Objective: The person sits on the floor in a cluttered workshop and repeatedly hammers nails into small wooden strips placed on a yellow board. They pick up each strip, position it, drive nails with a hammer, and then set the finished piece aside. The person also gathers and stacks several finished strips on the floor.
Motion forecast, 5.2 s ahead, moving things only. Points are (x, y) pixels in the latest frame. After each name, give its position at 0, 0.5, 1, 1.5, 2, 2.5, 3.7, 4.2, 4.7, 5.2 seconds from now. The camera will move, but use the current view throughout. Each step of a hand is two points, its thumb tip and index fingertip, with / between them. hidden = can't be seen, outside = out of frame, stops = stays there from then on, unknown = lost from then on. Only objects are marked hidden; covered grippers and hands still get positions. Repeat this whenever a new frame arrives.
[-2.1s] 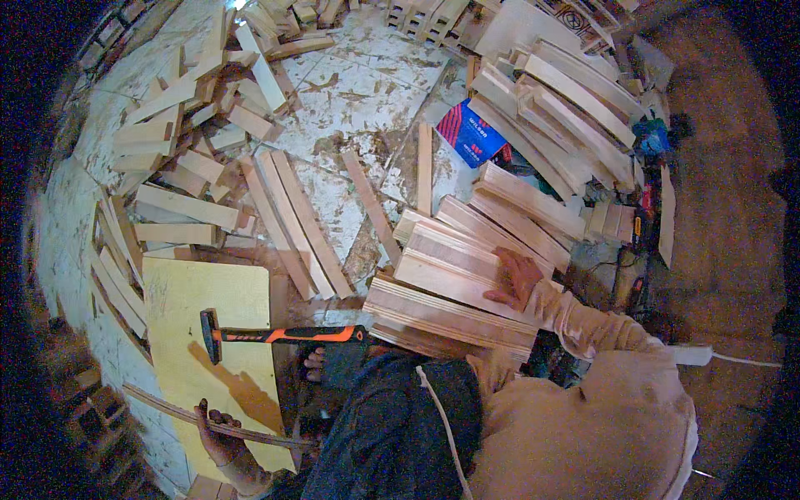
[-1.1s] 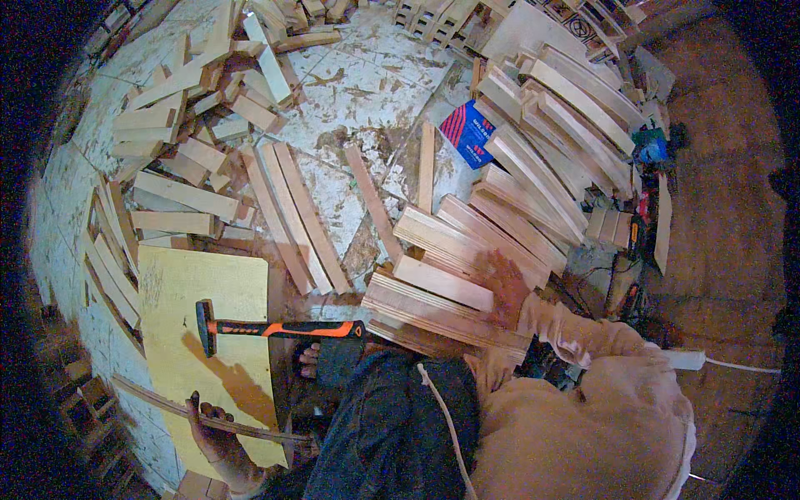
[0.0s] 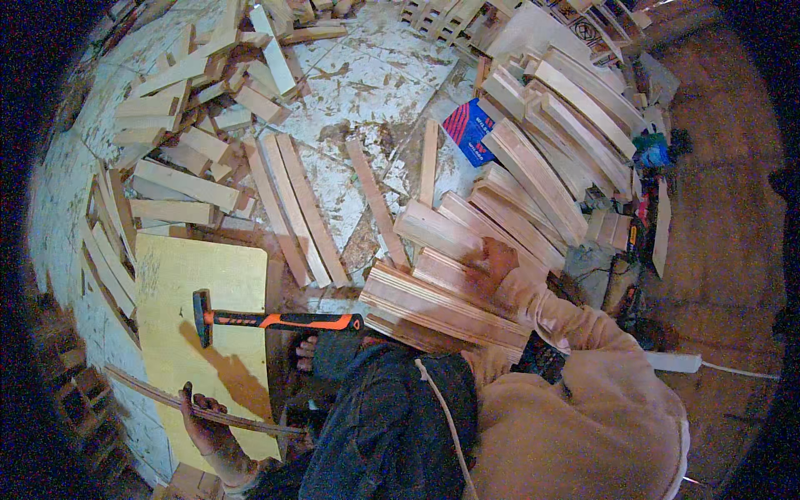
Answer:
bundle of wooden strips: (456, 240) (534, 163) (550, 175) stops
bundle of wooden strips: (465, 282) (465, 282) (465, 282) (461, 279) (484, 229) (499, 228) (499, 228) hidden hidden hidden
bundle of wooden strips: (448, 300) (448, 300) (448, 300) (448, 300) (448, 300) (435, 299) (523, 201) stops
bundle of wooden strips: (439, 317) (439, 317) (439, 317) (439, 317) (439, 317) (439, 317) (433, 286) (492, 237) hidden hidden
small bundle of wooden strips: (416, 336) (416, 336) (416, 336) (416, 336) (416, 336) (416, 336) (416, 336) (416, 336) (486, 234) (493, 236)
right hand: (470, 274)/(480, 246) (550, 192)/(555, 174) (485, 252)/(490, 233) (470, 298)/(480, 264) (498, 260)/(509, 234) (453, 325)/(447, 300) (458, 316)/(465, 271) (450, 304)/(450, 269) (496, 253)/(515, 210) (332, 258)/(321, 233)

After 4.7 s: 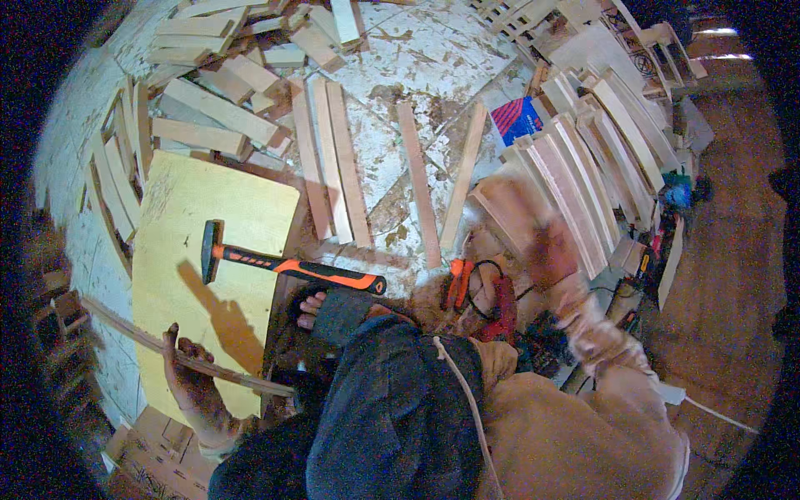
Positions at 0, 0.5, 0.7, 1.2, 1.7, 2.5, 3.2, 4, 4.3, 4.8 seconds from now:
long thin wooden strip: (185, 359) (187, 360) (184, 368) (187, 356) (188, 355) (190, 353) (169, 289) (304, 153) stops
pale wooden strip: (464, 176) (464, 176) (464, 176) (464, 176) (464, 176) (458, 158) (430, 151) (368, 144) (361, 144) (366, 159)
plain wooden strip: (349, 165) (349, 165) (349, 165) (336, 154) (336, 163) stops
left hand: (166, 342)/(176, 326) (171, 339)/(183, 330) (168, 349)/(179, 338) (173, 338)/(184, 328) (173, 338)/(183, 329) (175, 335)/(186, 327) (160, 303)/(145, 266) (319, 164)/(297, 149) (312, 193)/(297, 173) (322, 232)/(314, 207)
right hand: (521, 247)/(548, 210) (357, 216)/(352, 189) (324, 207)/(316, 182) (336, 210)/(329, 180) (369, 194)/(379, 163) (414, 200)/(429, 179) (385, 186)/(418, 161) (358, 194)/(374, 169) (352, 198)/(350, 178) (398, 204)/(404, 191)

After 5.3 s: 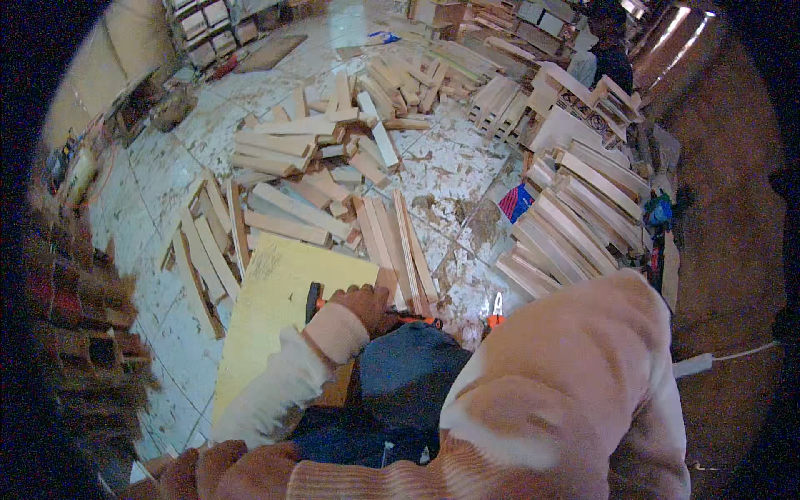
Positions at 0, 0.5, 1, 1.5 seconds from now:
left hand: (395, 318)/(380, 296) (440, 373)/(433, 340) (439, 358)/(436, 325) (383, 274)/(385, 254)
right hand: (281, 424)/(206, 368) (318, 402)/(274, 382) (301, 435)/(253, 421) (444, 108)/(454, 103)

